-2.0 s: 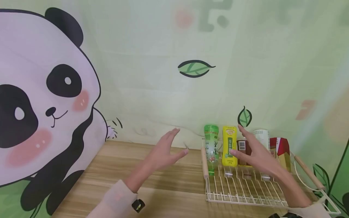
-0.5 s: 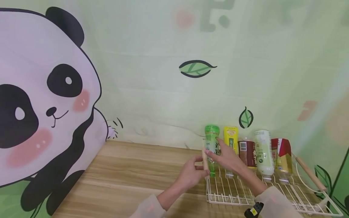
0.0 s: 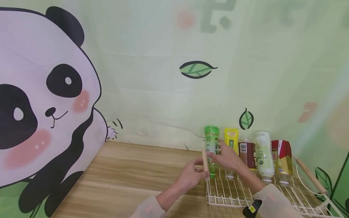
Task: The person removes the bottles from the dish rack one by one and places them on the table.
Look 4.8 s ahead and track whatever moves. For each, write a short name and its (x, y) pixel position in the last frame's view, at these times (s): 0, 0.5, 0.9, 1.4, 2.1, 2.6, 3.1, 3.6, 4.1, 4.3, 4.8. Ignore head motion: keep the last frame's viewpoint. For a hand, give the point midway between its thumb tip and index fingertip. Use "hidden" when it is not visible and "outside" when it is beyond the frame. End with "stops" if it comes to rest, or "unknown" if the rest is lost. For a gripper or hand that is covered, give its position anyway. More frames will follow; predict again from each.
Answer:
green tea bottle with green cap: (212, 149) (212, 149) (212, 149) (212, 148) (215, 149) (216, 148) (217, 145) (215, 141) (205, 156) (203, 157) (199, 157)
left hand: (204, 162) (203, 163) (204, 163) (203, 163) (204, 163) (204, 162) (203, 161) (193, 132) (196, 149) (194, 151) (190, 152)
right hand: (207, 142) (205, 145) (208, 147) (208, 147) (210, 147) (210, 146) (212, 142) (211, 140) (201, 152) (198, 153) (194, 153)

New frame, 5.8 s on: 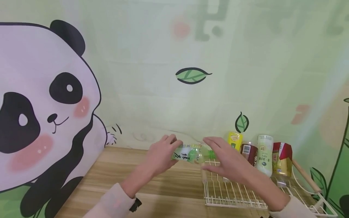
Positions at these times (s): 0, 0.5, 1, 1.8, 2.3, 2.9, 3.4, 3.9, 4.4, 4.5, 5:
green tea bottle with green cap: (188, 153) (156, 141) (124, 137) (117, 148) stops
yellow-label bottle: (234, 144) (234, 144) (234, 144) (227, 152) (227, 152) (222, 151) (223, 152) (224, 151) (221, 152) (220, 151) (218, 150)
left hand: (178, 150) (153, 140) (126, 139) (121, 149) (121, 149) (121, 149) (121, 148) (119, 145) (115, 134) (116, 133) (142, 133)
right hand: (199, 149) (217, 143) (225, 143) (227, 149) (224, 149) (221, 151) (221, 153) (221, 155) (219, 154) (219, 154) (217, 156)

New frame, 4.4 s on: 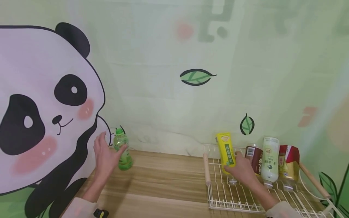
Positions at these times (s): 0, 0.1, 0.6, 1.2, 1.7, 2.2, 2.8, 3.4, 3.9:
yellow-label bottle: (227, 156) (226, 155) (223, 152) (216, 149) (210, 164) (206, 166) (202, 163) (199, 161) (173, 142)
left hand: (119, 136) (119, 135) (145, 135) (188, 145) (195, 157) (195, 159) (191, 158) (188, 155) (167, 142)
right hand: (224, 156) (223, 157) (221, 158) (217, 152) (211, 161) (207, 163) (203, 160) (206, 157) (226, 147)

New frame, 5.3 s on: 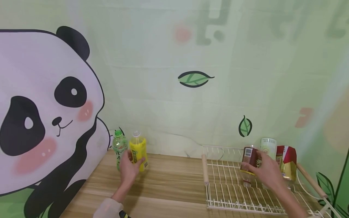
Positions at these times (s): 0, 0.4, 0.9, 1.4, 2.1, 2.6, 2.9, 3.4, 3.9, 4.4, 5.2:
dark brown-label bottle: (250, 162) (249, 162) (248, 162) (247, 161) (246, 161) (242, 156) (236, 153) (219, 154) (211, 164) (209, 166) (205, 165)
left hand: (140, 152) (138, 153) (138, 153) (138, 154) (138, 155) (136, 156) (142, 154) (184, 157) (202, 157) (200, 161) (199, 161)
right hand: (241, 153) (244, 155) (244, 156) (241, 158) (239, 160) (237, 155) (232, 153) (217, 154) (208, 161) (205, 162) (203, 162)

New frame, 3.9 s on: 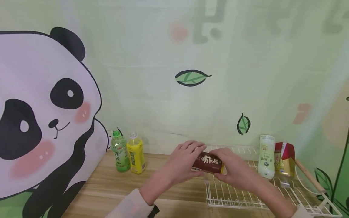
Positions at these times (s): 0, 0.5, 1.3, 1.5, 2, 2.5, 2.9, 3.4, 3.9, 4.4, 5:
dark brown-label bottle: (209, 163) (206, 164) (204, 164) (201, 163) (183, 154) (163, 151) (156, 155) (154, 159) stops
pale green and white bottle: (267, 158) (267, 158) (267, 158) (267, 158) (267, 158) (267, 158) (267, 158) (262, 158) (261, 158) (258, 155) (255, 155)
left hand: (201, 156) (199, 160) (198, 160) (196, 159) (181, 152) (163, 149) (155, 152) (153, 157) stops
right hand: (207, 160) (204, 161) (202, 161) (204, 160) (223, 150) (242, 146) (255, 149) (259, 152) (257, 157) (254, 157) (251, 158)

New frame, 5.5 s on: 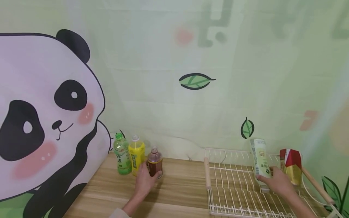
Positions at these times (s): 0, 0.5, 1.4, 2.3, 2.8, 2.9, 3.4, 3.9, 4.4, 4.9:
pale green and white bottle: (261, 163) (259, 161) (232, 153) (218, 167) (212, 164) (209, 162) (194, 153) (177, 153) (173, 158) (172, 161)
left hand: (153, 161) (153, 167) (192, 159) (205, 159) (200, 159) (198, 158) (188, 153) (176, 150) (172, 154) (171, 158)
right hand: (253, 167) (252, 164) (232, 157) (216, 163) (216, 158) (219, 156) (231, 152) (249, 148) (265, 147) (277, 155)

